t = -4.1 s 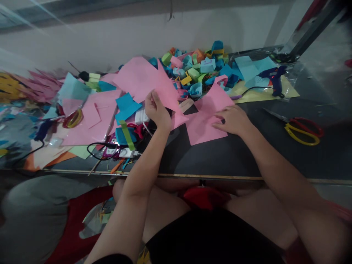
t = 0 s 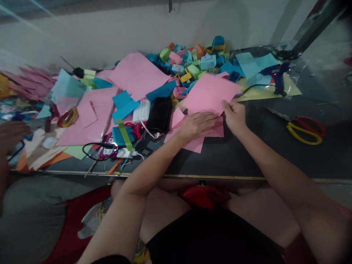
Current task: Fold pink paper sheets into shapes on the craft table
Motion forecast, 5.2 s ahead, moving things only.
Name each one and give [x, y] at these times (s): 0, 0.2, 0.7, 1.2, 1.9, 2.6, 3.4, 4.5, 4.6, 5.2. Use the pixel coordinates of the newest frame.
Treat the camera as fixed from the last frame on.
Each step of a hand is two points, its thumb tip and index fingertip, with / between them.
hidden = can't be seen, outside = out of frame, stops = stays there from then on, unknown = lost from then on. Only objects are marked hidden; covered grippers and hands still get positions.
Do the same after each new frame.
folded pink paper sheet: [212, 94] [228, 74] [209, 102] [213, 103] [207, 99] [207, 94] [209, 98] [208, 104] [208, 104] [207, 100]
left hand: [214, 129]/[217, 120] [213, 123]/[216, 112] [207, 118]/[208, 116] [206, 118]/[209, 117] [197, 110]/[200, 109] [194, 107]/[196, 108] [203, 117]/[206, 116] [202, 116]/[207, 115] [202, 115]/[206, 115] [201, 114]/[203, 112]
right hand: [223, 100]/[225, 113] [231, 98]/[227, 99] [215, 116]/[212, 114] [215, 119]/[217, 117] [224, 112]/[226, 111] [229, 108]/[233, 107] [218, 116]/[218, 115] [222, 114]/[225, 112] [223, 114]/[225, 111] [237, 105]/[241, 101]

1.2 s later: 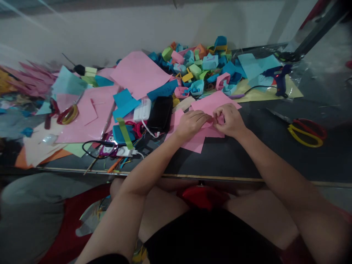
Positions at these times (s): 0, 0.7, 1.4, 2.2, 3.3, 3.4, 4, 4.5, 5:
folded pink paper sheet: [215, 103] [209, 99] [208, 94] [210, 98] [209, 104] [209, 105] [208, 101] [208, 92] [208, 99]
left hand: [207, 119]/[210, 118] [198, 110]/[201, 109] [195, 107]/[197, 108] [204, 117]/[207, 116] [203, 116]/[208, 116] [203, 116]/[207, 115] [202, 114]/[204, 113] [206, 117]/[206, 118] [205, 118]/[207, 118]
right hand: [216, 120]/[218, 118] [225, 113]/[228, 112] [230, 108]/[235, 108] [219, 116]/[219, 115] [223, 114]/[226, 113] [224, 114]/[227, 112] [238, 105]/[243, 102] [215, 119]/[215, 119] [216, 119]/[217, 118]

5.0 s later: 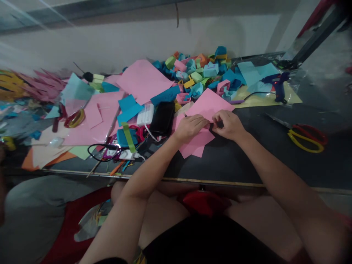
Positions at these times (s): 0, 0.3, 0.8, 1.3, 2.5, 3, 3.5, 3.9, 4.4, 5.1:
folded pink paper sheet: [209, 105] [211, 104] [209, 104] [208, 103] [213, 96] [209, 107] [209, 106] [208, 112] [207, 109] [223, 97]
left hand: [206, 123]/[208, 123] [203, 121]/[206, 120] [200, 118]/[204, 117] [196, 114]/[199, 114] [208, 122]/[211, 112] [203, 118]/[205, 116] [206, 122]/[207, 121] [205, 121]/[207, 120] [198, 116]/[203, 114] [195, 111]/[200, 112]
right hand: [216, 124]/[217, 123] [220, 122]/[222, 122] [225, 118]/[227, 118] [228, 116]/[229, 114] [221, 112]/[215, 100] [215, 119]/[210, 113] [214, 125]/[213, 121] [218, 125]/[216, 120] [223, 115]/[226, 109] [241, 97]/[240, 99]

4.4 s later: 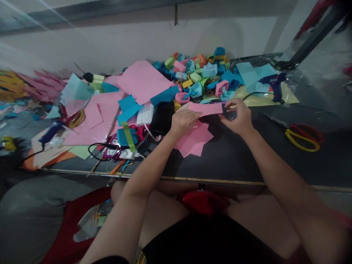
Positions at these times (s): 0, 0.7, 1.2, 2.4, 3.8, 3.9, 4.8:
folded pink paper sheet: [206, 109] [222, 98] [213, 105] [199, 117] [208, 128] [205, 131] [208, 139]
left hand: [197, 117]/[202, 114] [194, 111]/[199, 112] [205, 120]/[202, 118] [211, 126]/[201, 123] [206, 115]/[201, 110] [203, 112]/[200, 116] [208, 120]/[210, 119]
right hand: [222, 115]/[225, 109] [239, 98]/[239, 100] [225, 105]/[228, 106] [203, 129]/[209, 128] [222, 121]/[220, 118] [222, 116]/[221, 113] [215, 121]/[211, 117]

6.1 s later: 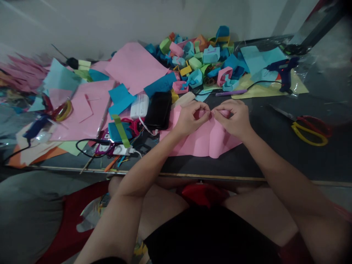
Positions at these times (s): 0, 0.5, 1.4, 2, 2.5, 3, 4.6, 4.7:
folded pink paper sheet: [209, 136] [209, 135] [212, 133] [212, 132] [209, 132] [214, 99] [212, 107] [212, 108]
left hand: [209, 112]/[207, 115] [208, 110]/[206, 113] [208, 109]/[194, 118] [205, 106]/[192, 116] [200, 110]/[192, 113] [186, 100]/[185, 88] [184, 103]/[178, 108] [184, 99]/[176, 108]
right hand: [212, 111]/[210, 113] [214, 108]/[222, 118] [217, 108]/[231, 116] [219, 106]/[232, 114] [234, 126]/[234, 120] [240, 94]/[246, 88] [243, 101]/[250, 105] [244, 96]/[250, 103]

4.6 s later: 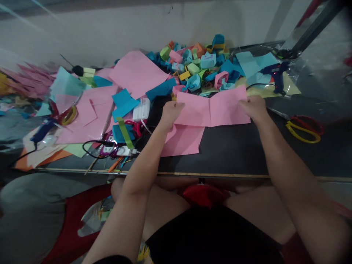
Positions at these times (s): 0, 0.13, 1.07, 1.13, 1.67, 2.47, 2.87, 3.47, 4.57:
folded pink paper sheet: [211, 109] [211, 109] [189, 98] [195, 101] [209, 108] hidden hidden [200, 93] [210, 107]
loose stack of pink paper sheets: [184, 140] [184, 140] [184, 140] [184, 140] [184, 140] [191, 125] [237, 74] [234, 80] [216, 109]
left hand: [183, 106]/[178, 111] [183, 102]/[177, 111] [182, 91]/[185, 98] [187, 94]/[190, 99] [203, 106]/[203, 100] unknown

